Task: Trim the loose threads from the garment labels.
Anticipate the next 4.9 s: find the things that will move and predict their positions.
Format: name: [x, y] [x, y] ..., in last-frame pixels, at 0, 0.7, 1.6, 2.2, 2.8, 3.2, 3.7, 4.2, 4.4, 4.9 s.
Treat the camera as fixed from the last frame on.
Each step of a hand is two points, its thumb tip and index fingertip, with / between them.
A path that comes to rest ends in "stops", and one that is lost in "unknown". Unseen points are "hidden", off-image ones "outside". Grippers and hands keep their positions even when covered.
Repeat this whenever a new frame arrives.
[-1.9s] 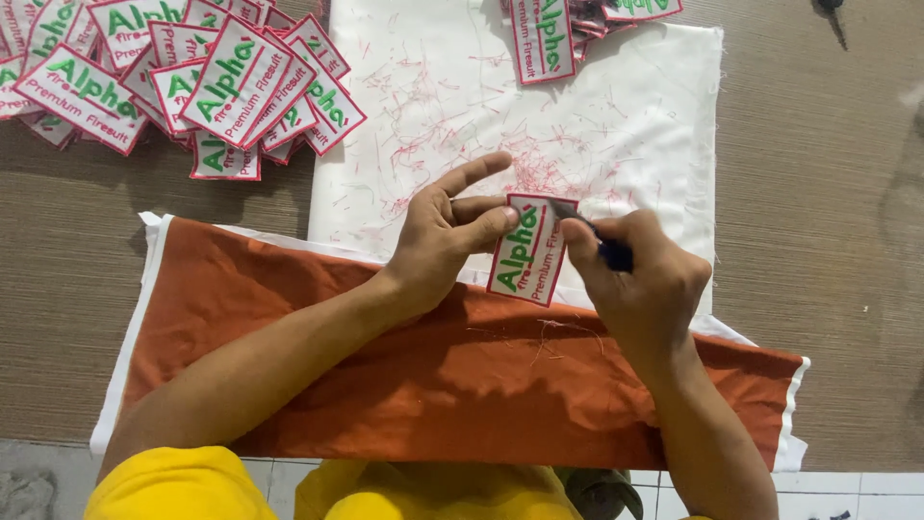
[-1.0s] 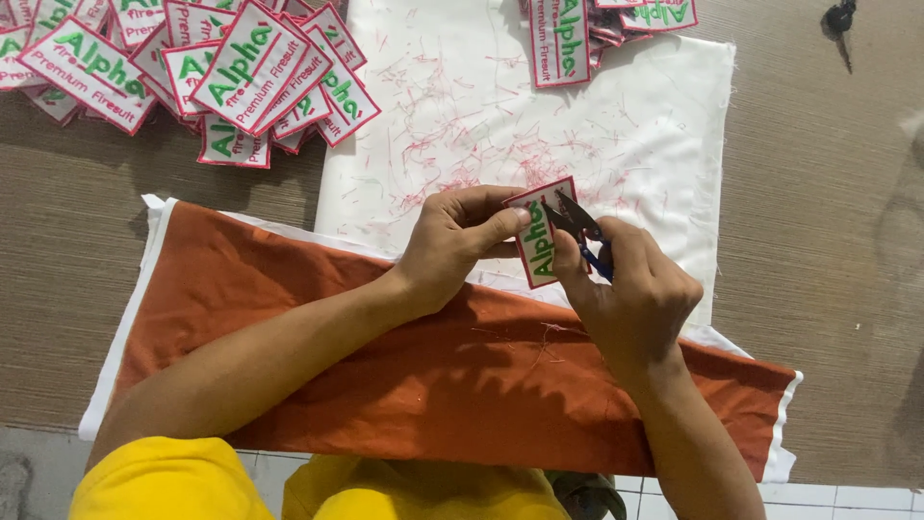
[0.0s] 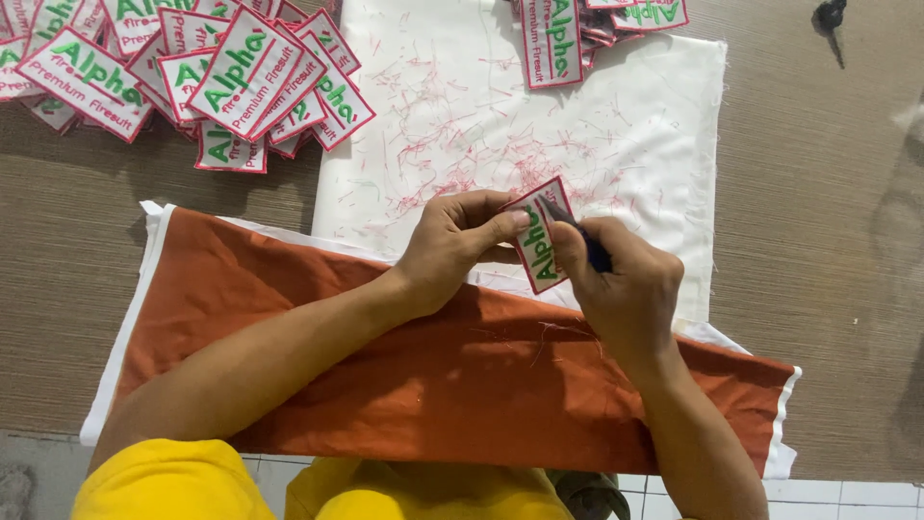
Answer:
red-bordered Alpha garment label: [544, 235] [547, 244] [544, 257] [528, 203] [531, 213] [528, 215] [527, 210] [532, 217] stops
dark thread snips: [577, 235] [580, 238] [677, 196] [613, 228] [594, 237] [591, 238] [591, 237] [588, 246] [600, 246] [608, 237]
left hand: [530, 215]/[536, 203] [531, 224]/[537, 211] [527, 232]/[537, 218] [533, 224]/[532, 201] [542, 229]/[540, 203] [537, 236]/[535, 202] [531, 237]/[531, 200] [539, 238]/[535, 205] [539, 239]/[535, 205] [531, 241]/[530, 207]
right hand: [553, 228]/[573, 238] [550, 238]/[575, 240] [645, 175]/[620, 180] [585, 222]/[610, 218] [564, 236]/[593, 231] [565, 238]/[591, 235] [569, 230]/[596, 232] [562, 243]/[589, 238] [577, 235]/[601, 240] [578, 234]/[614, 234]

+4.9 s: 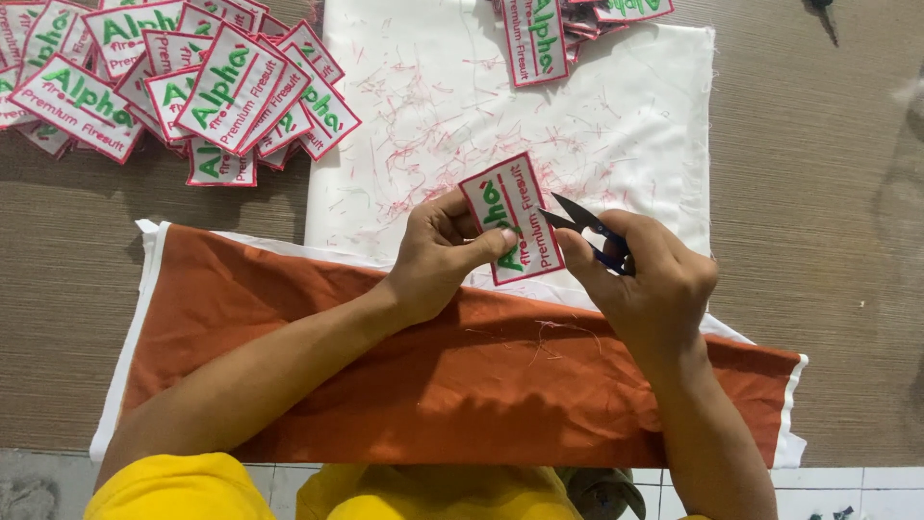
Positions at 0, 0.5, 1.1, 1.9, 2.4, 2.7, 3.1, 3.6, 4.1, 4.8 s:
red-bordered Alpha garment label: [513, 218] [510, 217] [510, 222] [514, 213] [506, 189] [513, 201] [510, 193] [498, 195] [501, 201] [505, 200]
dark thread snips: [592, 231] [587, 239] [597, 234] [642, 230] [575, 244] [574, 246] [575, 248] [578, 241] [579, 240] [590, 236]
left hand: [517, 239]/[515, 205] [516, 238]/[514, 204] [526, 235]/[520, 209] [522, 227]/[516, 199] [510, 213]/[508, 184] [522, 226]/[517, 185] [513, 210]/[509, 186] [513, 220]/[511, 194] [515, 231]/[513, 198] [509, 224]/[509, 190]
right hand: [561, 230]/[598, 228] [558, 236]/[591, 227] [573, 225]/[588, 233] [615, 194]/[606, 197] [556, 244]/[591, 240] [548, 246]/[584, 236] [550, 246]/[583, 242] [556, 243]/[594, 233] [560, 241]/[589, 240] [565, 239]/[602, 229]

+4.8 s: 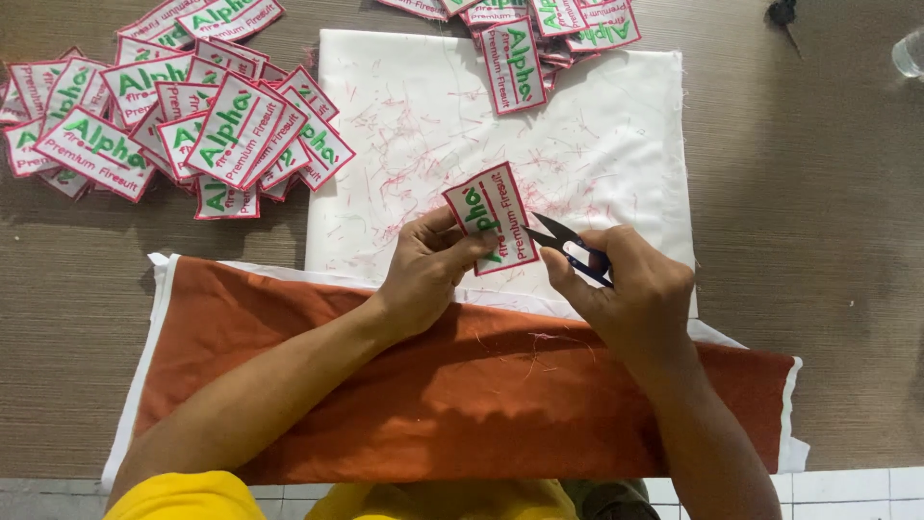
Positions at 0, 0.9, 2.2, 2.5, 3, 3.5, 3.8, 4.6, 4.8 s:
red-bordered Alpha garment label: [492, 218] [484, 216] [490, 220] [490, 223] [518, 241] [525, 247] [520, 231] [506, 250] [504, 251]
dark thread snips: [572, 247] [568, 250] [589, 230] [568, 238] [581, 246] [584, 242] [585, 223] [567, 246] [563, 246]
left hand: [497, 240]/[496, 209] [497, 241]/[498, 212] [503, 247]/[502, 215] [501, 250]/[503, 220] [524, 274]/[523, 244] [529, 272]/[534, 245] [507, 237]/[522, 228] [519, 249]/[497, 190] [431, 173]/[453, 169]
right hand: [548, 251]/[583, 240] [539, 254]/[575, 243] [571, 229]/[578, 228] [542, 240]/[566, 228] [530, 229]/[546, 224] [522, 249]/[558, 214] [543, 236]/[559, 217] [525, 247]/[535, 247] [526, 245]/[533, 252]

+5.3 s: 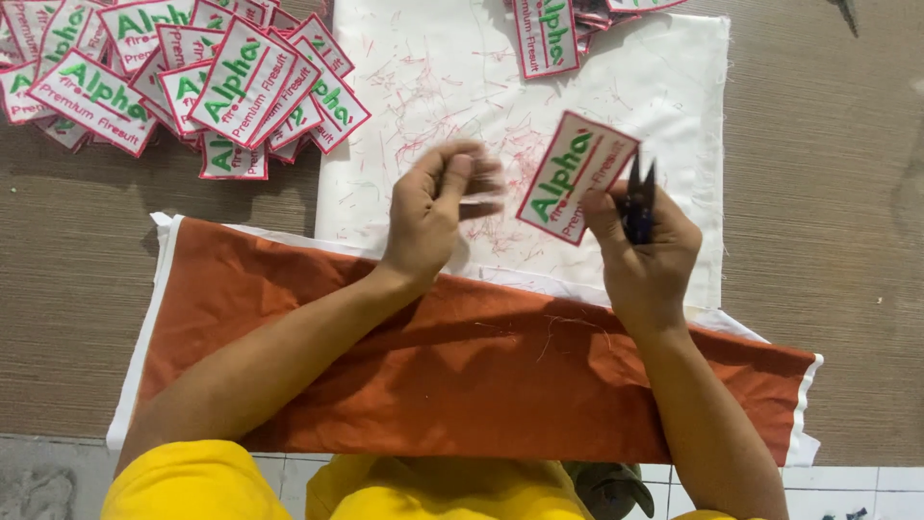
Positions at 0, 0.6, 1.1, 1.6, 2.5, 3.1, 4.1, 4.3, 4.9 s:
red-bordered Alpha garment label: [576, 178] [561, 168] [551, 161] [557, 167] [530, 175] [525, 186] [535, 212] [523, 203] [516, 210]
dark thread snips: [640, 199] [630, 206] [636, 205] [606, 206] [575, 220] [570, 231] [594, 223] [589, 221] [577, 232]
left hand: [465, 158]/[485, 147] [519, 201]/[524, 190] [513, 197]/[518, 186] [518, 198]/[521, 187] [512, 217]/[523, 203] [513, 221]/[518, 219] [530, 236]/[532, 228] [520, 222]/[527, 218] [521, 228]/[526, 222]
right hand: [594, 190]/[591, 201] [571, 214]/[582, 207] [602, 190]/[579, 222] [562, 227]/[562, 225] [550, 218]/[590, 209] [546, 227]/[574, 225] [565, 211]/[561, 228] [562, 218]/[594, 210] [555, 222]/[576, 228]

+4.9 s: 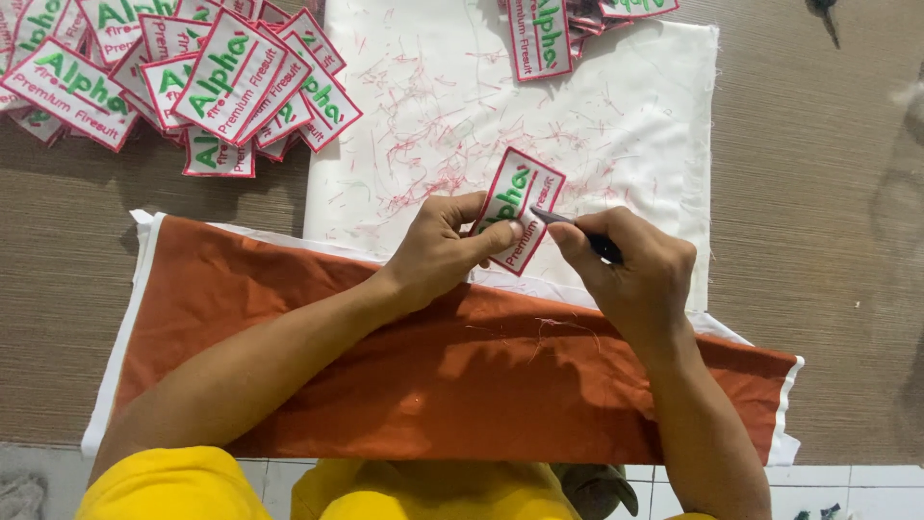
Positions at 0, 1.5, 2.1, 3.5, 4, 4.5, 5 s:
red-bordered Alpha garment label: [518, 209] [542, 236] [502, 237] [523, 258] [533, 223] [535, 205] [523, 163]
dark thread snips: [579, 233] [651, 190] [582, 228] [627, 214] [612, 206] [599, 231] [612, 252]
left hand: [523, 228]/[527, 222] [538, 249]/[541, 244] [518, 212]/[519, 210] [538, 239]/[540, 230] [515, 210]/[527, 196] [517, 199]/[524, 172] [513, 208]/[517, 182]
right hand: [557, 223]/[577, 229] [593, 195]/[598, 192] [556, 221]/[586, 222] [598, 180]/[586, 194] [608, 207]/[608, 203] [539, 238]/[578, 209] [566, 242]/[564, 269]

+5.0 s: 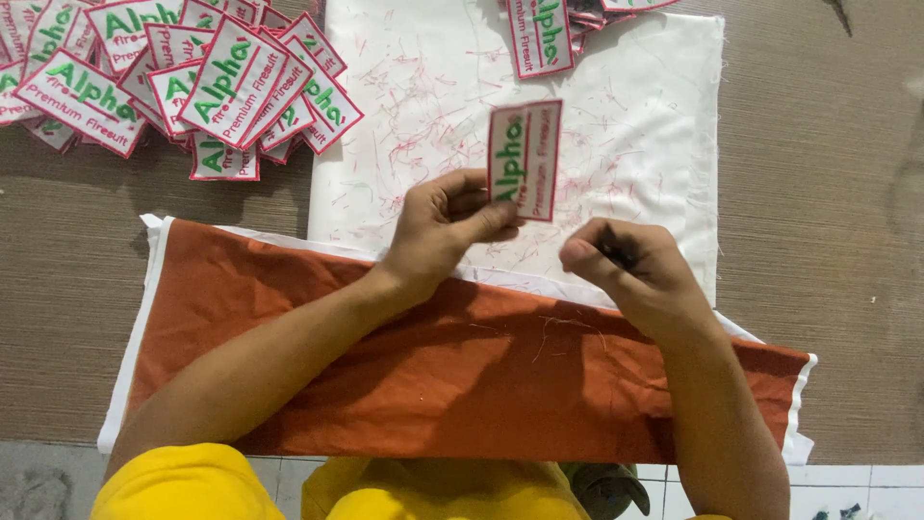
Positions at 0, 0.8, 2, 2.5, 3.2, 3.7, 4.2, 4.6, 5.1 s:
red-bordered Alpha garment label: [524, 162] [544, 185] [545, 194] [546, 192] [543, 190] [540, 186] [540, 187] [537, 186] [545, 191]
dark thread snips: [615, 250] [578, 217] [579, 228] [585, 230] [573, 228] [572, 225] [568, 230] [569, 226] [571, 233]
left hand: [515, 206]/[518, 181] [519, 214]/[528, 197] [514, 214]/[524, 209] [521, 214]/[533, 204] [515, 217]/[529, 204] [517, 208]/[528, 198] [518, 208]/[527, 195] [517, 207]/[528, 197] [520, 213]/[532, 204]
right hand: [569, 240]/[568, 268] [553, 214]/[595, 200] [551, 226]/[582, 215] [554, 219]/[580, 218] [550, 223]/[585, 214] [551, 222]/[588, 213] [546, 229]/[584, 220] [547, 224]/[586, 218] [549, 227]/[577, 221]

